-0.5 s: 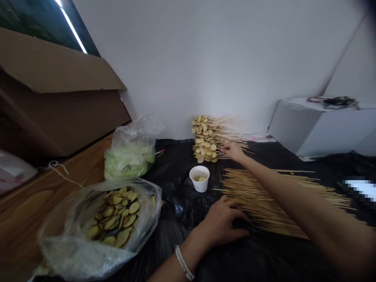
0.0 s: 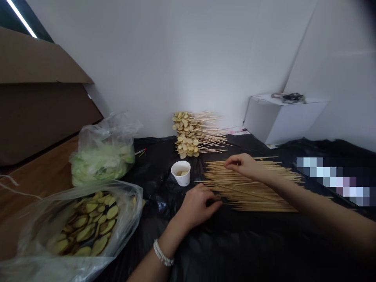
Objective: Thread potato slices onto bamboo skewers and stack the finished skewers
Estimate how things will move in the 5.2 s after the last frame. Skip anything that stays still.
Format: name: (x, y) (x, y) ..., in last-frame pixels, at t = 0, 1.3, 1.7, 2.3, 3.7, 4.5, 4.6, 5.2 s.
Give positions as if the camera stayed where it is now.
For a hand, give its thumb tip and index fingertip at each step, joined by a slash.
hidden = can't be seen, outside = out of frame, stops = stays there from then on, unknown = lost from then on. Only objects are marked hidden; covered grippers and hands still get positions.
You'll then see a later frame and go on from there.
white paper cup with green print: (182, 173) (182, 173) (182, 173) (182, 173) (189, 171) (200, 172) (201, 174) (196, 181)
handful of potato slices: (182, 173) (182, 173) (182, 173) (182, 173) (190, 171) hidden hidden hidden
left hand: (221, 204)/(217, 206) (211, 192)/(205, 201) (210, 191)/(204, 200) (208, 190)/(202, 200) (191, 179)/(177, 156) (194, 175)/(191, 163) (185, 170)/(191, 164) (187, 176)/(195, 172)
right hand: (227, 166)/(223, 167) (211, 161)/(198, 157) unknown

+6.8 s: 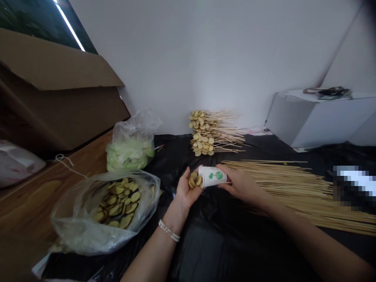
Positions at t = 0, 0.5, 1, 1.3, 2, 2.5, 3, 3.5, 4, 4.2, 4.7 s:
white paper cup with green print: (213, 176) (214, 169) (190, 168) (185, 172) stops
bamboo skewer: hidden hidden hidden hidden hidden (246, 179) (241, 186) (238, 187) (238, 186) (238, 187) (242, 182)
handful of potato slices: (195, 180) (199, 184) (199, 183) (199, 183) (200, 183) (207, 188) (206, 190) (206, 190) (204, 188) (205, 190) (207, 194)
left hand: (192, 168)/(203, 167) (197, 166)/(206, 173) (182, 165)/(182, 166) (177, 168)/(177, 169) (201, 166)/(208, 170) (206, 176)/(217, 173) (208, 177)/(219, 171) (208, 176)/(219, 173) (206, 176)/(217, 172) (206, 176)/(218, 172) (209, 173)/(216, 181)
right hand: (222, 186)/(215, 170) (221, 178)/(220, 160) (225, 175)/(221, 159) (225, 175)/(221, 160) (225, 170)/(224, 159) (222, 185)/(220, 183) (216, 193)/(211, 187) (221, 190)/(210, 188) (218, 193)/(209, 190) (219, 189)/(211, 187) (220, 184)/(215, 179)

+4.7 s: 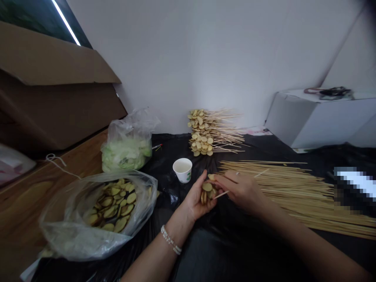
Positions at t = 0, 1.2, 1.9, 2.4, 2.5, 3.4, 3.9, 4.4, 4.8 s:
bamboo skewer: (242, 183) (251, 183) (252, 188) (254, 194) (254, 194) (254, 194) (255, 192) (255, 182) (254, 188)
round potato slice: (207, 187) (207, 175) (209, 178) (210, 181) (211, 181) (212, 179) (211, 180) (208, 176) (208, 176)
left hand: (207, 173)/(215, 182) (207, 174)/(209, 175) (211, 175)/(211, 179) (213, 177)/(213, 182) (214, 177)/(213, 182) (212, 175)/(214, 180) (214, 177)/(214, 181) (209, 175)/(210, 178) (209, 174)/(210, 178)
right hand: (219, 185)/(214, 179) (230, 180)/(224, 180) (232, 184)/(226, 186) (231, 188)/(225, 189) (230, 188)/(224, 189) (221, 181)/(220, 187) (225, 184)/(215, 185) (226, 178)/(217, 178) (225, 179)/(218, 181)

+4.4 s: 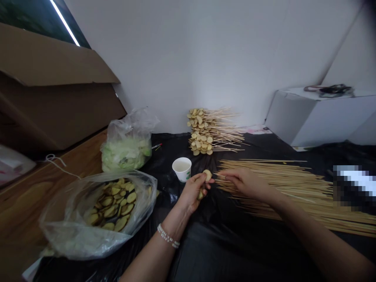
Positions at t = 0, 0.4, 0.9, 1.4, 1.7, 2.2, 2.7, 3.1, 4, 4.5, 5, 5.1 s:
bamboo skewer: (254, 182) (253, 187) (253, 191) (255, 195) (257, 195) (255, 195) (255, 197) (252, 192) (250, 196) (246, 194) (243, 193) (242, 195)
left hand: (208, 174)/(209, 177) (208, 174)/(209, 177) (211, 176)/(211, 180) (212, 177)/(214, 182) (212, 177)/(213, 181) (212, 177)/(213, 181) (212, 177)/(214, 181) (209, 175)/(210, 179) (211, 176)/(212, 181) (212, 176)/(214, 181) stops
right hand: (225, 178)/(216, 177) (224, 179)/(217, 181) (226, 183)/(216, 185) (222, 184)/(221, 190) (220, 182)/(219, 188) (221, 182)/(220, 189) (220, 181)/(220, 188) (223, 182)/(223, 188) (221, 183)/(220, 190) (219, 182)/(216, 188) stops

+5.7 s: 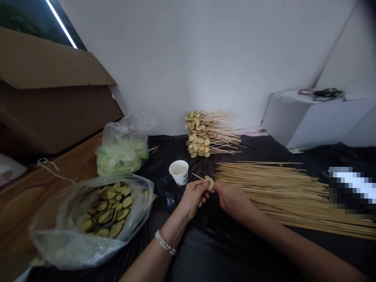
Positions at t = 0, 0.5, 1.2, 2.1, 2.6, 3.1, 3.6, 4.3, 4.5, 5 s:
bamboo skewer: (238, 197) (237, 188) (232, 198) (242, 180) (246, 183) (245, 185) (244, 188) (242, 191) (243, 195) (241, 197)
handful of potato slices: hidden (202, 191) (207, 196) (196, 190) (195, 191) (195, 192) (195, 192) hidden hidden hidden
round potato slice: (210, 184) (214, 169) (207, 182) (219, 173) (223, 179) (222, 180) (220, 181) (218, 183) (218, 186) (216, 187)
left hand: (212, 180)/(213, 187) (199, 175)/(210, 174) (199, 174)/(213, 176) (199, 176)/(200, 175) (197, 175)/(197, 174) (199, 176)/(197, 175) (199, 177)/(198, 176) (203, 177)/(200, 178) stops
right hand: (218, 189)/(215, 193) (219, 177)/(220, 184) (211, 188)/(214, 197) (226, 176)/(228, 184) (232, 179)/(237, 188) (231, 181)/(235, 191) (228, 182)/(230, 191) (227, 185)/(227, 191) (227, 188)/(227, 194) (224, 189)/(224, 198)

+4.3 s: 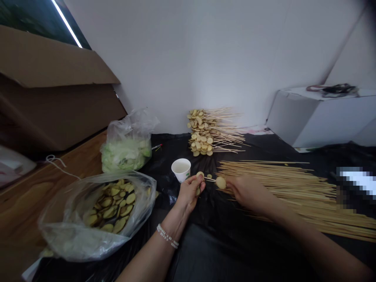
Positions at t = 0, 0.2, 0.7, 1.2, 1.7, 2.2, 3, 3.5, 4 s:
bamboo skewer: (246, 190) (246, 195) (244, 197) (244, 190) (242, 193) (241, 196) (235, 193) (235, 194) (235, 198)
handful of potato slices: hidden hidden hidden (198, 189) (198, 189) (198, 191) (200, 193) (203, 194) (205, 196)
round potato slice: (221, 183) (221, 186) (219, 186) (220, 182) (218, 184) (216, 185) (208, 179) stops
left hand: (205, 176)/(203, 177) (206, 176)/(203, 178) (207, 176)/(204, 179) (201, 173)/(203, 176) (202, 174)/(203, 177) (203, 175)/(204, 178) (208, 175)/(207, 178) (208, 175)/(210, 176) (211, 176)/(211, 178)
right hand: (230, 184)/(230, 191) (230, 188)/(230, 193) (227, 188)/(227, 197) (227, 184)/(228, 192) (231, 189)/(225, 191) (227, 188)/(222, 191) (219, 184)/(219, 190) stops

